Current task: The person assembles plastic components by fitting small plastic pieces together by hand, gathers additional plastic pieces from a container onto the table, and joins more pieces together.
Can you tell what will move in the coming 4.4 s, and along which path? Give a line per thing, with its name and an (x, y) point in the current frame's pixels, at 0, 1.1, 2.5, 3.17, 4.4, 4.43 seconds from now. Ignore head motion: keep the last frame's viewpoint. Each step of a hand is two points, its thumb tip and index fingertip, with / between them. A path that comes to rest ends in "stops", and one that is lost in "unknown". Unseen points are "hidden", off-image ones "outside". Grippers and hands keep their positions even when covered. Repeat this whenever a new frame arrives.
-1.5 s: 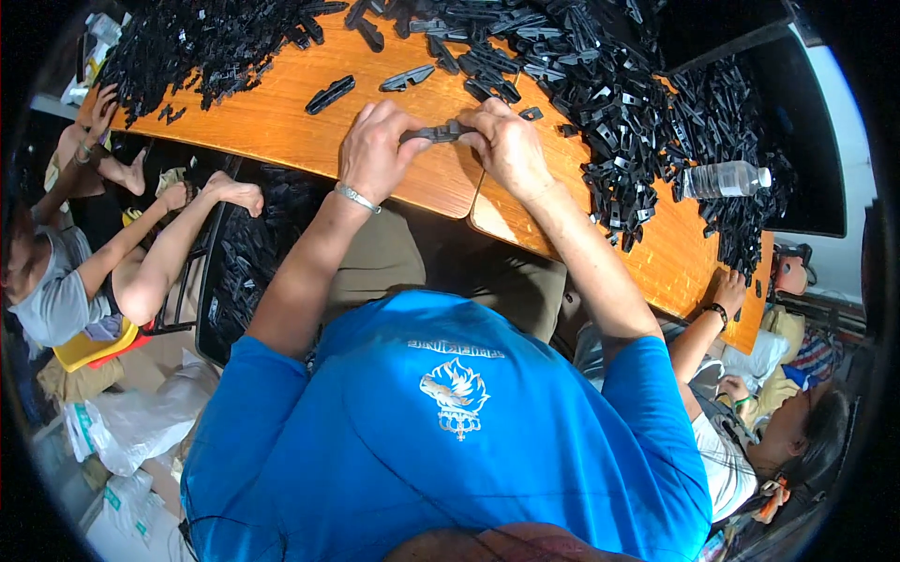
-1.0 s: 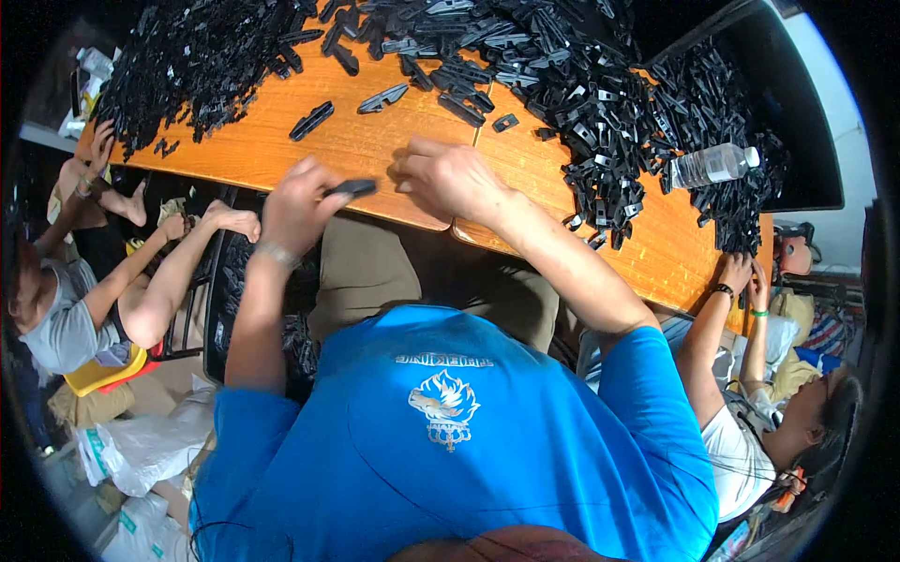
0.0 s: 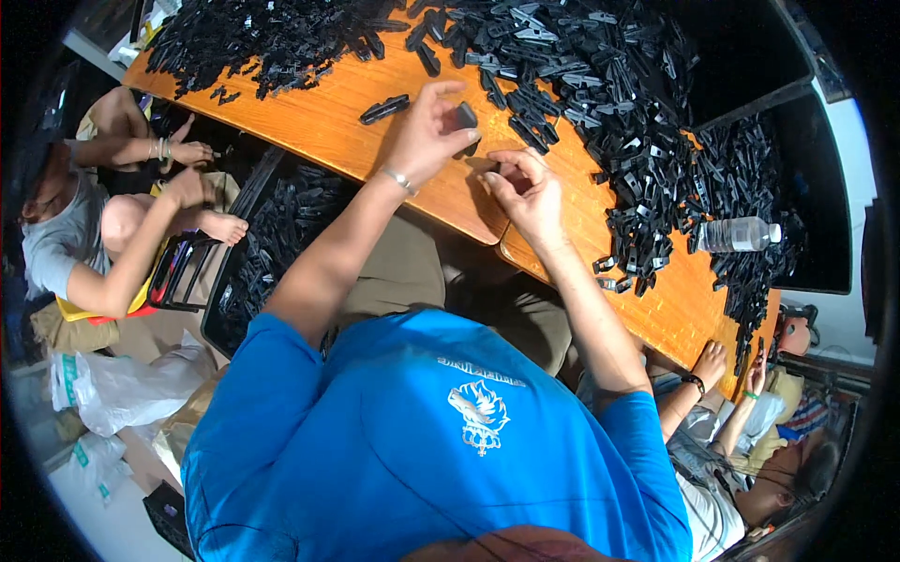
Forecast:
black plastic clip body: (465, 124) (441, 162) hidden hidden hidden hidden
black plastic clip body: (384, 108) (384, 108) (408, 115) (433, 143) (420, 170) (415, 176)
left hand: (473, 132)/(464, 104) (432, 170)/(428, 155) (391, 123)/(392, 104) (426, 151)/(424, 144) (406, 179)/(404, 167) (394, 185)/(392, 172)
right hand: (491, 180)/(493, 160) (474, 173)/(470, 153) (571, 200)/(581, 183) (555, 199)/(560, 179) (444, 179)/(442, 166) (441, 186)/(439, 173)

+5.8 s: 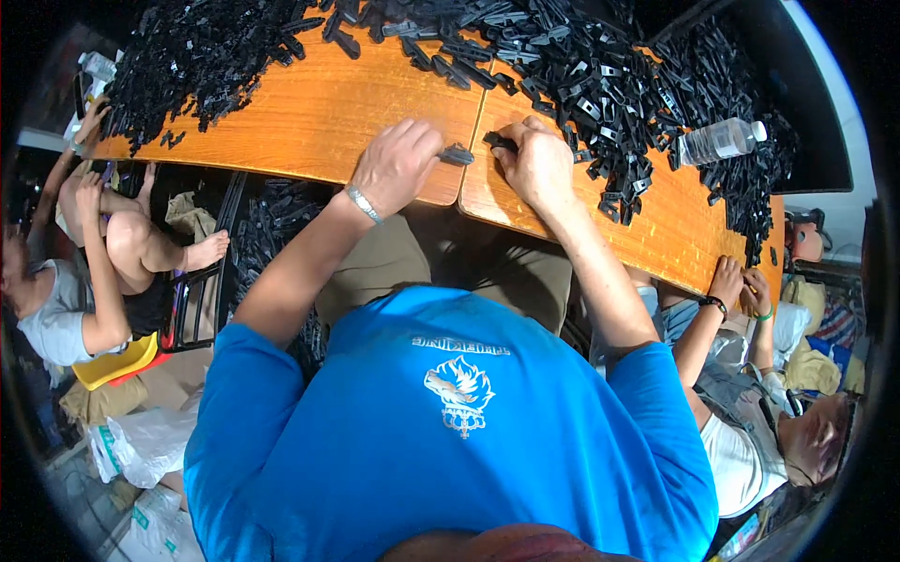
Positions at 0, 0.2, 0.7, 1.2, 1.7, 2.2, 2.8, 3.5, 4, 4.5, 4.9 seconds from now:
black plastic clip body: (453, 155) (454, 149) (444, 150) (349, 190) hidden hidden hidden hidden hidden hidden hidden
small black plastic piece: (499, 140) (501, 142) (479, 145) hidden hidden hidden hidden hidden hidden hidden hidden
black plastic clip body: (450, 72) (450, 72) (450, 72) (450, 72) (454, 76) (435, 120) (416, 125) hidden hidden hidden hidden
small black plastic piece: hidden hidden hidden hidden hidden (488, 140) (454, 117) hidden hidden hidden hidden
black plastic clip body: hidden hidden hidden hidden hidden (409, 57) (409, 57) (409, 57) (409, 57) (456, 63) (451, 90)
small black plastic piece: hidden hidden hidden hidden hidden hidden hidden hidden (529, 106) (473, 139) (448, 139)
left hand: (432, 160)/(432, 150) (430, 171)/(431, 161) (433, 160)/(429, 146) (330, 196)/(337, 178) (441, 74)/(456, 65) (426, 127)/(433, 110) (405, 137)/(401, 124) (270, 210)/(283, 187) (401, 69)/(389, 66) (453, 80)/(437, 79) (438, 90)/(450, 73)
right hand: (500, 152)/(506, 140) (500, 155)/(505, 139) (476, 158)/(476, 138) (422, 179)/(416, 163) (502, 91)/(497, 79) (479, 143)/(486, 129) (453, 133)/(454, 114) (498, 127)/(493, 117) (534, 116)/(531, 102) (469, 147)/(471, 132) (459, 152)/(454, 134)

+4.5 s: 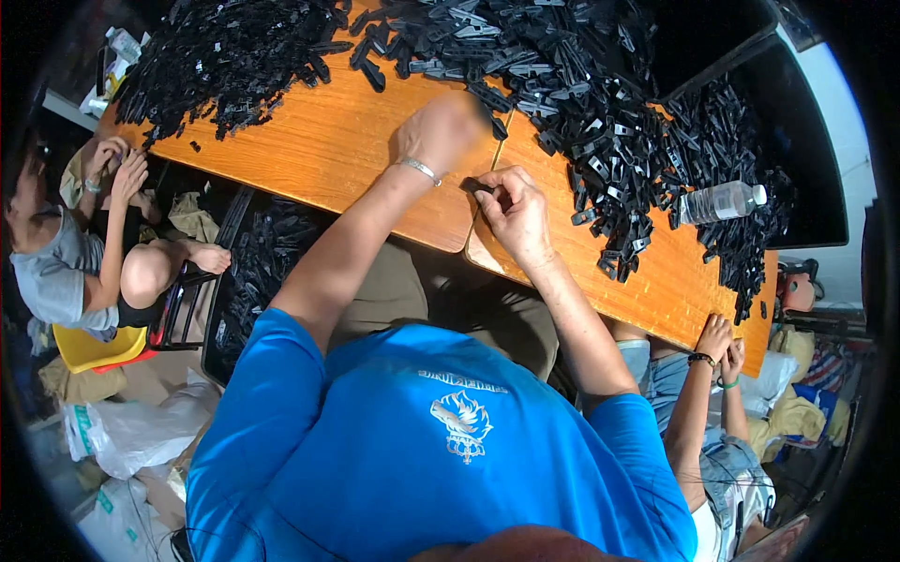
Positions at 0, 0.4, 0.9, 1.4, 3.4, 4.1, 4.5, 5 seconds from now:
black plastic clip body: (480, 112) (471, 140) (443, 150) (434, 147) hidden hidden hidden hidden
small black plastic piece: (485, 190) (462, 187) (472, 168) (464, 147) hidden hidden hidden hidden
black plastic clip body: (496, 126) (496, 126) (496, 126) hidden (448, 180) (432, 179) (404, 188) hidden
small black plastic piece: hidden hidden hidden hidden (522, 177) (466, 181) hidden hidden
left hand: (473, 127)/(458, 123) (457, 135)/(471, 121) (430, 153)/(431, 141) (429, 156)/(422, 144) (430, 172)/(440, 165) (429, 184)/(422, 171) (395, 194)/(389, 183) (426, 139)/(433, 121)
right hand: (481, 196)/(485, 182) (470, 200)/(468, 182) (476, 180)/(476, 161) (465, 157)/(461, 142) (518, 182)/(529, 172) (463, 190)/(466, 171) (427, 194)/(425, 178) (564, 158)/(562, 152)

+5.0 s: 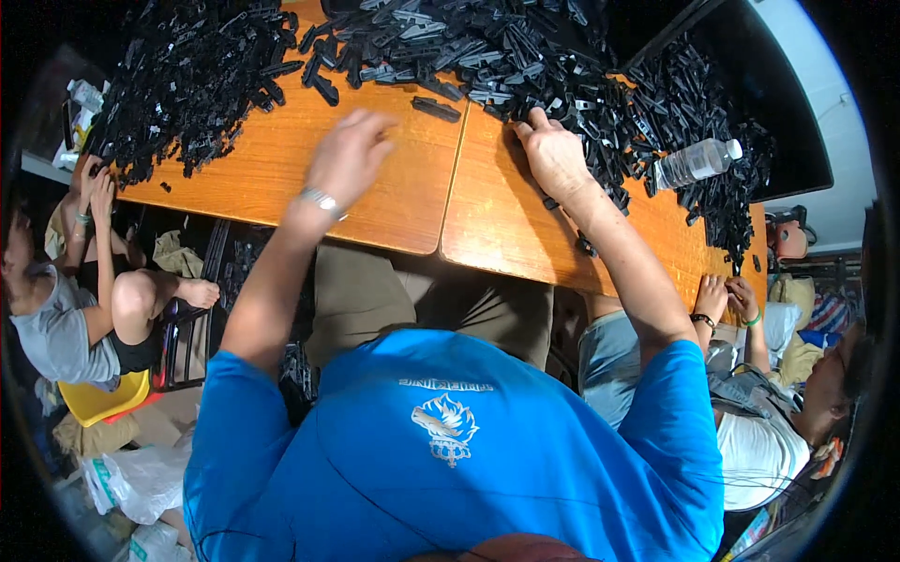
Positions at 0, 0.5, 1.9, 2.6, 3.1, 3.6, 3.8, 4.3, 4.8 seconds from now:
black plastic clip body: (436, 108) (418, 137) (369, 183) hidden hidden hidden hidden hidden hidden
small black plastic piece: (517, 126) (449, 174) hidden hidden hidden hidden hidden hidden hidden
bunch of black plastic pieces: (415, 42) (415, 42) (415, 42) (415, 42) (411, 51) (381, 65) stops
left hand: (385, 143)/(390, 125) (409, 147)/(403, 139) (360, 193)/(353, 185) (344, 38)/(328, 22) (385, 38)/(368, 32) (353, 24)/(352, 28) outside outside (338, 25)/(333, 20)
right hand: (528, 140)/(525, 135) (459, 184)/(447, 168) (401, 188)/(396, 174) (477, 181)/(469, 168) (482, 179)/(469, 169) (487, 178)/(477, 169) (483, 183)/(475, 172) (473, 191)/(466, 173) (478, 181)/(468, 169)

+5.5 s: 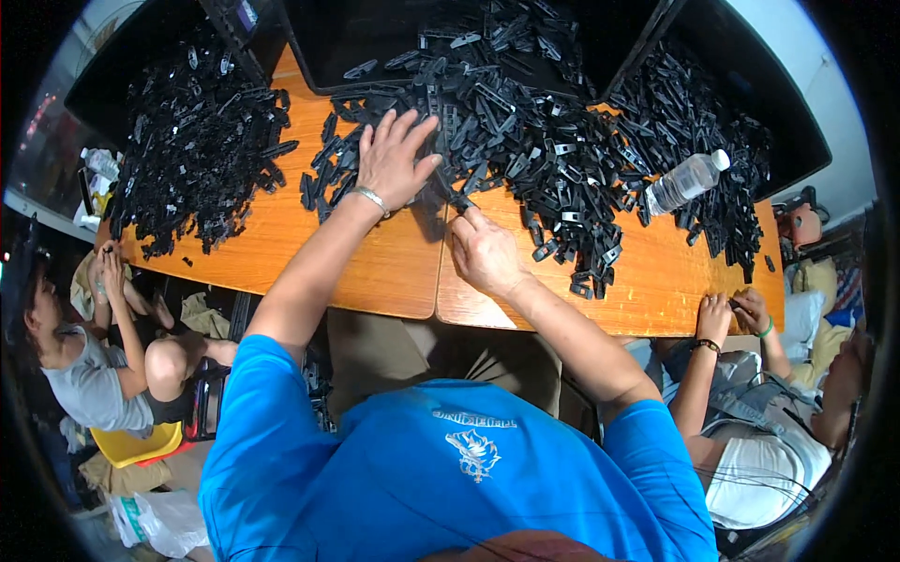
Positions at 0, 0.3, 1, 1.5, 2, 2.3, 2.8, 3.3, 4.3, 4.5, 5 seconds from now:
bunch of black plastic pieces: (408, 148) (439, 135) (438, 156) (405, 168) stops
black plastic clip body: hidden (422, 244) (422, 244) (422, 244) (434, 253) (424, 265) (413, 269) (401, 265) hidden hidden hidden
small black plastic piece: hidden hidden hidden (538, 245) (508, 242) (468, 259) (442, 262) hidden hidden hidden hidden
black plastic clip body: hidden hidden hidden hidden hidden hidden hidden hidden (392, 221) (391, 258) (394, 271)
small black plastic piece: hidden hidden hidden hidden hidden (537, 259) (537, 259) (537, 259) (508, 258) (506, 263) (439, 269)
left hand: (437, 158)/(437, 119) (492, 129)/(493, 84) (456, 133)/(464, 98) (411, 264)/(409, 238) (426, 272)/(433, 251) (412, 276)/(418, 256) (411, 275)/(405, 264) (401, 274)/(394, 266) (386, 236)/(385, 219) (382, 254)/(380, 225) (392, 256)/(400, 232)
right hand: (457, 242)/(458, 235) (456, 243)/(456, 236) (450, 225)/(445, 208) (535, 250)/(537, 235) (513, 251)/(505, 235) (484, 275)/(472, 255) (442, 275)/(445, 258) (420, 273)/(417, 259) (518, 268)/(516, 253) (514, 269)/(515, 257) (443, 283)/(449, 267)

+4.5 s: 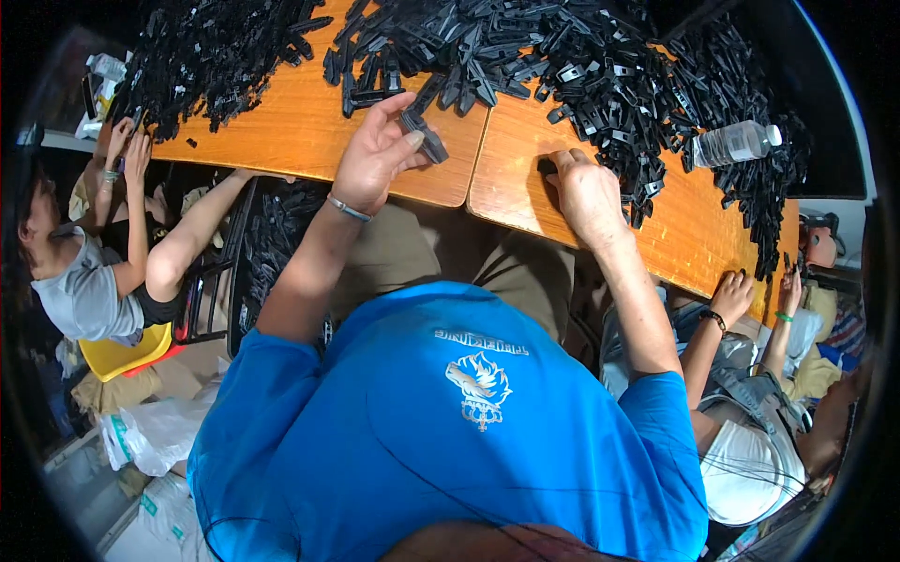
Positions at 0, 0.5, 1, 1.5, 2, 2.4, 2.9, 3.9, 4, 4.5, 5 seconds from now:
black plastic clip body: (425, 138) (425, 154) (441, 160) (423, 157) (343, 183) hidden hidden hidden hidden hidden hidden
small black plastic piece: (547, 166) (477, 157) (484, 163) (455, 153) hidden hidden hidden hidden hidden hidden hidden
black plastic clip body: (426, 93) (426, 93) (426, 93) (426, 93) (426, 93) (426, 93) (435, 93) (420, 151) (424, 154) (412, 157) hidden
small black plastic piece: hidden hidden hidden hidden (557, 113) (545, 95) (509, 146) (493, 163) (474, 155) hidden hidden
left hand: (415, 132)/(416, 102) (426, 135)/(436, 114) (438, 167)/(448, 143) (410, 167)/(406, 152) (331, 196)/(331, 181) (408, 127)/(408, 106) (434, 109)/(425, 90) (404, 149)/(406, 133) (413, 164)/(410, 149) (408, 164)/(402, 154) (295, 179)/(300, 158)
right hand: (555, 175)/(557, 163) (479, 173)/(487, 157) (484, 180)/(490, 162) (461, 166)/(461, 150) (442, 173)/(438, 164) (559, 121)/(553, 111) (503, 157)/(499, 143) (501, 177)/(498, 153) (476, 171)/(476, 148) (443, 158)/(438, 148) (520, 143)/(519, 136)

